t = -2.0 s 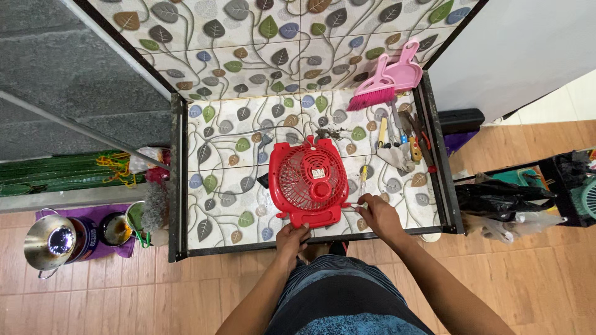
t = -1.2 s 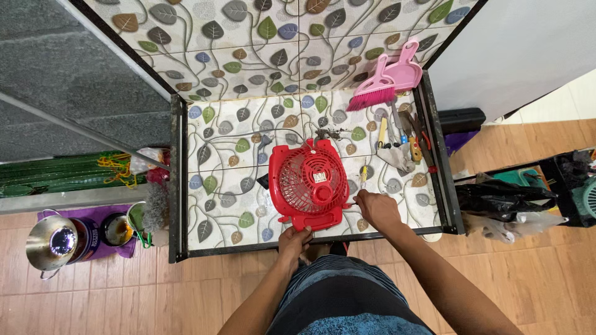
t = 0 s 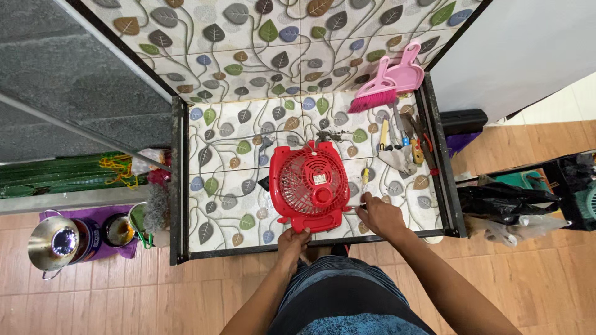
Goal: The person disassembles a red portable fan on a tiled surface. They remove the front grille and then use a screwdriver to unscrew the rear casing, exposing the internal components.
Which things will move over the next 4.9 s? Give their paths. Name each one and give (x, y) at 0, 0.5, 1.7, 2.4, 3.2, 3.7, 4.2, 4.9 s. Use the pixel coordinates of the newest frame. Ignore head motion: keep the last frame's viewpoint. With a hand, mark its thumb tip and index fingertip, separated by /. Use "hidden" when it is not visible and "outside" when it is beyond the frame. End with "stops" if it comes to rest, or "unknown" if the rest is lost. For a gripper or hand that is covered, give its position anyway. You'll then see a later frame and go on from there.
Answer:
small thin screwdriver: (358, 207) (356, 206) (353, 211) (354, 211) (353, 211) (355, 207) (356, 207) (385, 224)
left hand: (308, 229)/(307, 231) (308, 229)/(307, 230) (276, 217)/(282, 219) stops
right hand: (357, 209)/(367, 202) (355, 206)/(366, 207) (355, 213)/(360, 208) (359, 211)/(364, 207) (352, 207)/(366, 217) (357, 207)/(364, 205) (360, 212)/(365, 201) (385, 218)/(386, 216)

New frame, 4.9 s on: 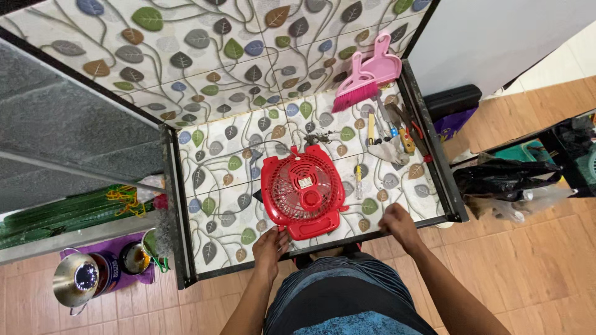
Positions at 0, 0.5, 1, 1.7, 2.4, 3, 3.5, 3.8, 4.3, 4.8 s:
small thin screwdriver: (384, 223) (360, 204) (351, 204) (351, 208) (347, 209) (342, 214) (339, 212) (341, 208) (345, 203) (339, 204)
left hand: (274, 229)/(279, 229) (273, 229)/(276, 228) (271, 229)/(274, 227) (286, 239)/(295, 240) (330, 214)/(337, 215) (328, 213)/(333, 214) stops
right hand: (382, 218)/(384, 215) (358, 212)/(358, 197) (344, 213)/(345, 206) (348, 208)/(345, 206) (341, 211)/(338, 210) (336, 212)/(340, 214) (334, 211)/(337, 213) (337, 211)/(338, 213) (349, 205)/(346, 201) (342, 207)/(335, 203)

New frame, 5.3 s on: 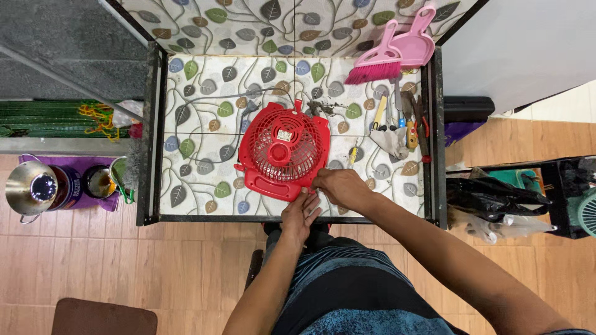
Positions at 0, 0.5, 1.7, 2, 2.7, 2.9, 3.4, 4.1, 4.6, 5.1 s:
red portable fan: (284, 150) (285, 152) (287, 151) (287, 151) (291, 151) stops
right hand: (321, 190)/(313, 187) (317, 191)/(319, 189) (322, 189)/(319, 182) (316, 189)/(322, 187) (312, 186)/(325, 186) (328, 192)/(323, 182) (317, 192)/(330, 189) (320, 191)/(321, 181) (315, 190)/(324, 187) (318, 183)/(320, 181)

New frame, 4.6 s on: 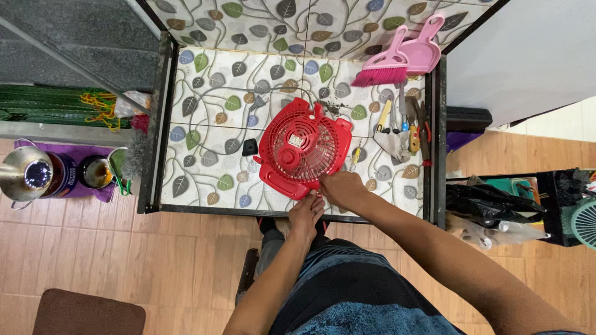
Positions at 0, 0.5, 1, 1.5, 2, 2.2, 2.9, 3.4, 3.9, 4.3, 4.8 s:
left hand: (313, 192)/(317, 195) (312, 190)/(321, 190) (308, 188)/(317, 190) (323, 195)/(324, 191) (321, 195)/(323, 195) (320, 195)/(322, 193) (322, 196)/(324, 196) (324, 195)/(325, 195) (327, 192)/(327, 194) (326, 193)/(327, 193) (331, 199)/(331, 196)
right hand: (321, 189)/(330, 186) (325, 181)/(327, 180) (321, 184)/(325, 181) (317, 181)/(333, 185) (327, 186)/(328, 182) (325, 186)/(326, 180) (323, 192)/(331, 186) (328, 190)/(326, 184) (336, 199)/(330, 181) (331, 192)/(332, 186) (323, 186)/(340, 191)

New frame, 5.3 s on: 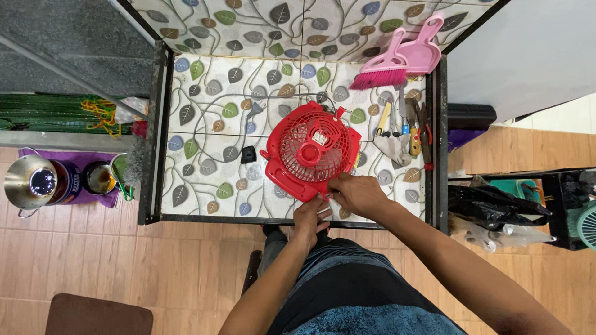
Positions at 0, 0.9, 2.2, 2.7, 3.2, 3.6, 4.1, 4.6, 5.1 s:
small thin screwdriver: (333, 193) (334, 194) (356, 182) (409, 189) (399, 190) (401, 191) (353, 207) (317, 211) (309, 211)
left hand: (320, 198)/(325, 202) (325, 198)/(328, 199) (327, 197)/(332, 202) (304, 210)/(304, 211) (305, 221)/(303, 222) (303, 227)/(300, 227) (322, 213)/(323, 216) (293, 210)/(297, 213) (288, 201)/(292, 205)
right hand: (333, 196)/(334, 191) (335, 194)/(338, 188) (359, 177)/(366, 182) (409, 197)/(407, 186) (397, 193)/(399, 189) (402, 193)/(404, 191) (349, 210)/(351, 206) (316, 212)/(313, 199) (310, 216)/(308, 208)

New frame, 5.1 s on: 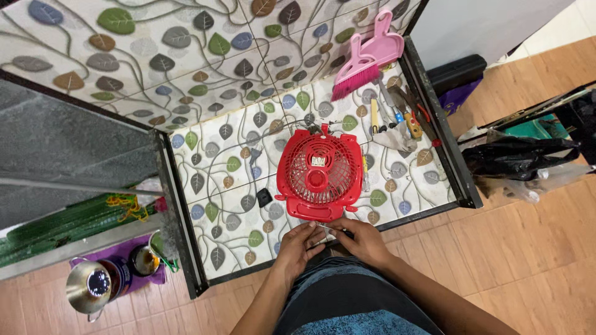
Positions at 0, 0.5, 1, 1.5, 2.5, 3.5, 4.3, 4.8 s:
left hand: (311, 224)/(316, 226) (313, 221)/(317, 222) (317, 219)/(323, 221) (329, 223)/(332, 225) (322, 222)/(326, 223) stops

